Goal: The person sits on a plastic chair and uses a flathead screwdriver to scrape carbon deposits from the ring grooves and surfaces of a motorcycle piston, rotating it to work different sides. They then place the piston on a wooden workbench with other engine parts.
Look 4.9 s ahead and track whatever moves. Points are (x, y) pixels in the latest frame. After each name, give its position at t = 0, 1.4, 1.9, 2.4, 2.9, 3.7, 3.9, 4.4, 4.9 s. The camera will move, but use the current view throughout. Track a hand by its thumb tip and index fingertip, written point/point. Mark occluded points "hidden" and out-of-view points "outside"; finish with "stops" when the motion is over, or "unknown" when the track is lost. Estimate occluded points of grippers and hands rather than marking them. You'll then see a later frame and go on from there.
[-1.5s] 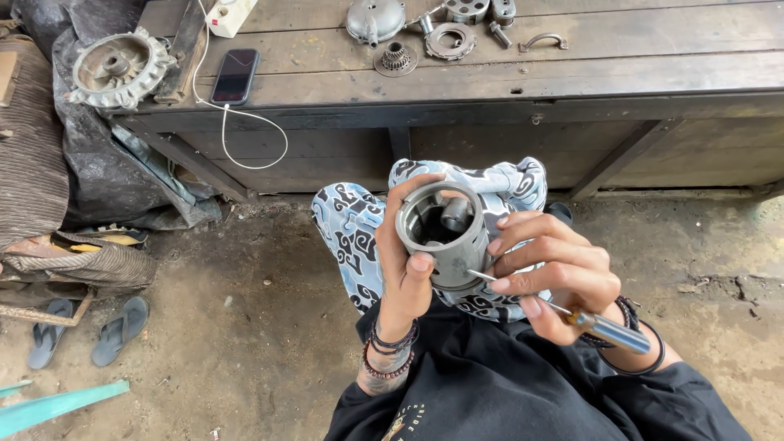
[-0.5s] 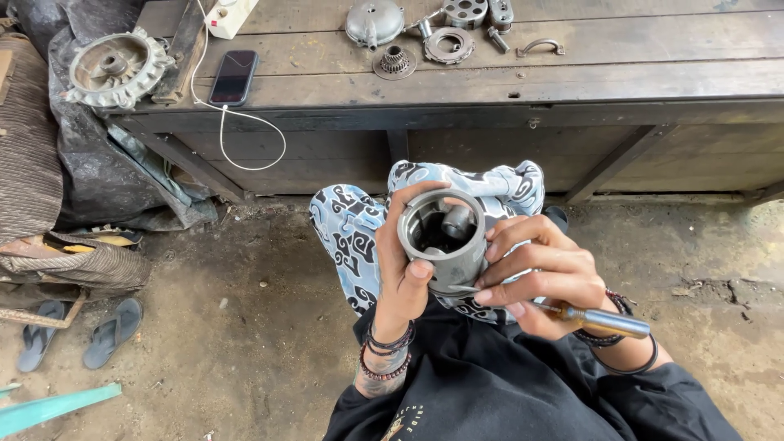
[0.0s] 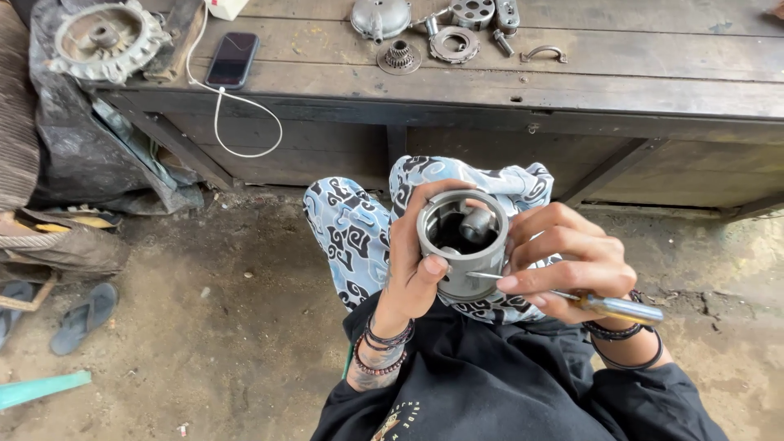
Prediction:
grey metal piston: (463, 241) (366, 127) outside outside outside outside outside outside outside
flathead screwdriver with blue and amber handle: (571, 296) hidden (384, 361) outside hidden hidden hidden hidden hidden
left hand: (436, 265)/(465, 184) (275, 112)/(332, 69) outside/(360, 401) outside outside outside outside outside outside

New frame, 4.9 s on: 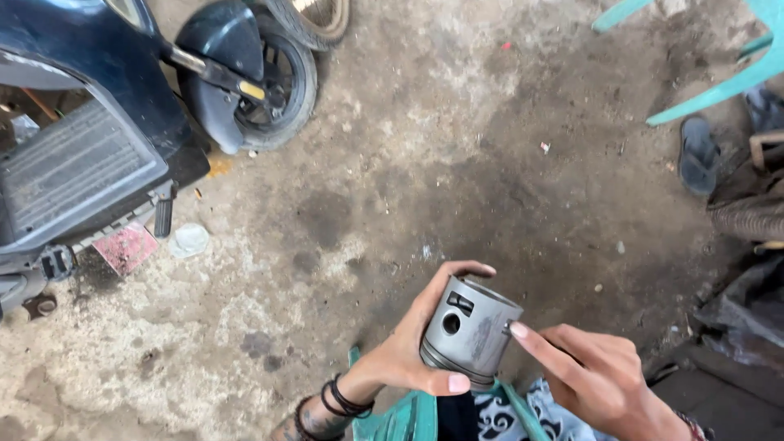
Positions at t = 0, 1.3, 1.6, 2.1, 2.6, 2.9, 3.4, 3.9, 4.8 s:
grey metal piston: (470, 331) (466, 361) outside outside outside outside outside outside (433, 440)
flathead screwdriver with blue and amber handle: hidden hidden outside outside outside outside outside outside (527, 384)
left hand: (464, 373)/(489, 272) (456, 413)/(496, 304) outside/(592, 380) outside outside outside outside outside/(502, 423) (424, 426)/(481, 406)
right hand: (546, 363)/(518, 335) outside outside outside outside outside outside outside (509, 378)/(491, 346)

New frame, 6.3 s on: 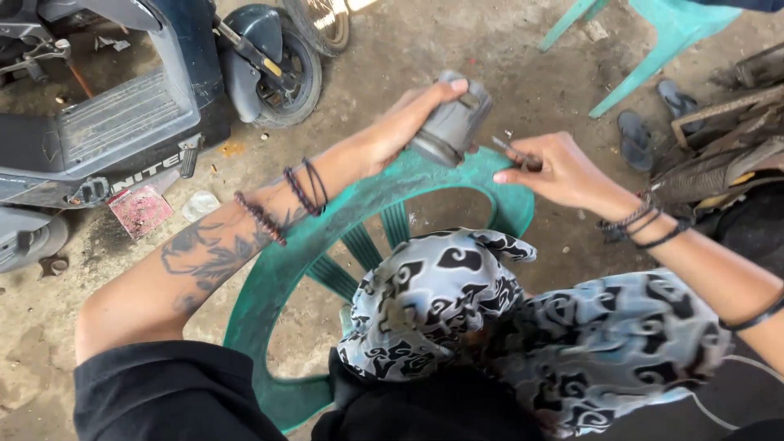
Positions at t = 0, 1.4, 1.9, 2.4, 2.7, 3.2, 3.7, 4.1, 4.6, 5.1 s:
grey metal piston: (451, 119) (538, 91) (566, 152) (526, 135) (513, 129) (506, 129) (504, 129) (497, 124) stops
flathead screwdriver with blue and amber handle: (524, 159) (612, 146) (748, 177) (632, 178) (606, 178) (611, 162) (612, 121) (585, 163) (593, 171) (598, 141)
left hand: (479, 87)/(469, 99) (550, 54)/(568, 85) (595, 122)/(596, 148) (541, 88)/(564, 139) (520, 84)/(548, 136) (514, 81)/(547, 135) (522, 100)/(539, 122) (511, 91)/(538, 122) (514, 83)/(539, 129) (512, 87)/(536, 129)
right hand: (499, 179)/(516, 175) (593, 130)/(578, 130) (702, 160)/(645, 166) (617, 173)/(584, 187) (623, 174)/(589, 189) (622, 156)/(588, 175) (569, 121)/(533, 133) (578, 154)/(537, 169) (592, 161)/(548, 189) (574, 137)/(539, 158)

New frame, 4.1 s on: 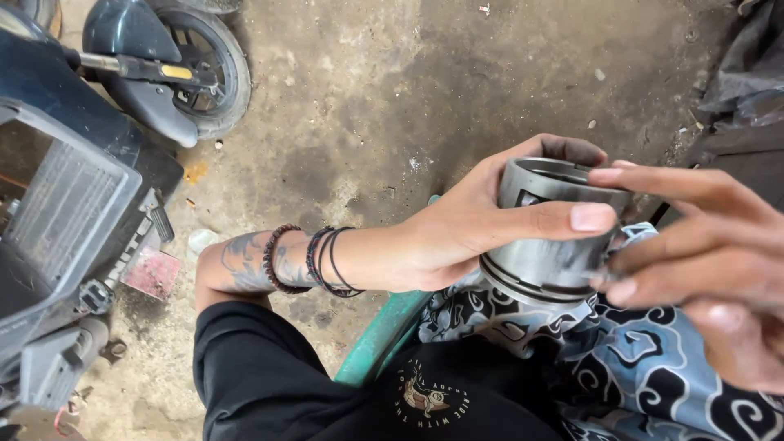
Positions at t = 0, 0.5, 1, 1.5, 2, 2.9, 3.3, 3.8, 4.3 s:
grey metal piston: (554, 230) (558, 240) (550, 233) (557, 232) (556, 231) (566, 246) (563, 245) (554, 240) (561, 241)
flathead screwdriver with blue and amber handle: (747, 292) (749, 272) (781, 272) outside outside outside outside outside outside
left hand: (586, 222)/(608, 170) (588, 211)/(609, 176) (585, 215)/(604, 177) (587, 176)/(604, 166) (570, 140)/(605, 173) (585, 155)/(617, 190) (584, 158)/(615, 190) (574, 148)/(607, 186) (577, 148)/(607, 186)
right hand: (733, 285)/(638, 274) (754, 276)/(654, 278) (732, 279)/(642, 266) (711, 269)/(638, 269) (739, 256)/(659, 250) (736, 272)/(647, 273) (728, 259)/(645, 269) (700, 284)/(629, 286) (774, 334)/(688, 282)

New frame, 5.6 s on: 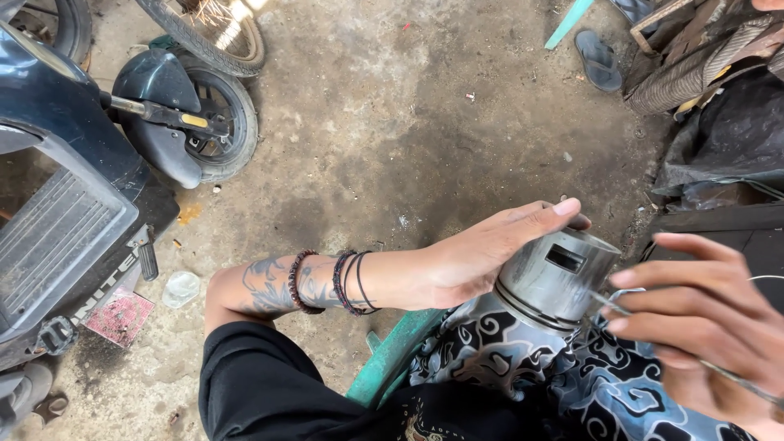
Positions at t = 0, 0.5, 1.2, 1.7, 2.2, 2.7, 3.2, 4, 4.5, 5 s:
grey metal piston: (556, 277) (551, 282) (551, 287) (549, 289) (547, 292) (548, 285) (549, 286) (545, 281) stops
flathead screwdriver with blue and amber handle: (717, 367) (719, 359) (720, 371) (648, 403) (670, 393) (721, 379) (679, 383) (711, 343) (727, 354) (727, 344)
left hand: (567, 204)/(590, 231) (567, 208)/(589, 237) (572, 220)/(589, 245) (573, 223)/(589, 248) (574, 225)/(591, 249) (571, 216)/(589, 244) (569, 212)/(590, 239) (561, 211)/(584, 239) (560, 209)/(581, 236) (560, 209)/(580, 232)
right hand: (682, 359)/(615, 327) (652, 357)/(607, 332) (639, 368)/(608, 343) (605, 392)/(584, 361) (637, 409)/(587, 363) (633, 358)/(605, 331) (611, 362)/(571, 326) (638, 310)/(616, 293) (627, 312)/(614, 301) (635, 309)/(625, 297)

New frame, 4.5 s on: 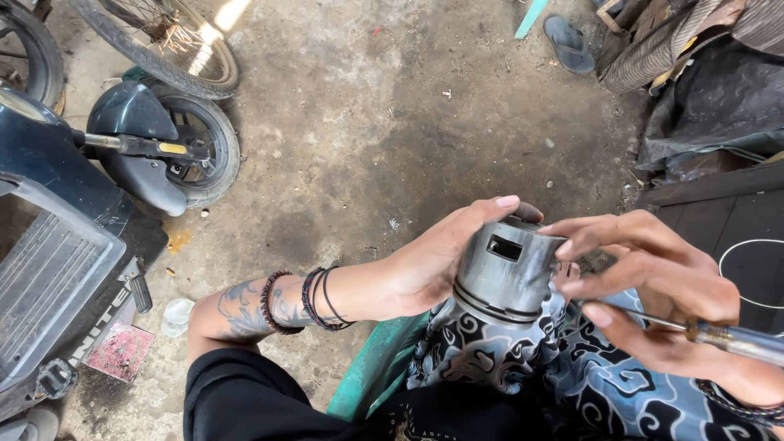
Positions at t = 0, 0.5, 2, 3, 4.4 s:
grey metal piston: (507, 269) (508, 268) (515, 259) (530, 240) (535, 243)
flathead screwdriver with blue and amber handle: (681, 327) (682, 317) (700, 309) (741, 374) (723, 397)
left hand: (516, 199)/(543, 223) (515, 199)/(542, 219) (517, 208)/(544, 209) (504, 219)/(532, 193) (527, 268)/(538, 207)
right hand: (586, 295)/(572, 285) (594, 291)/(583, 280) (616, 276)/(595, 260) (629, 320)/(635, 301) (636, 333)/(615, 312)

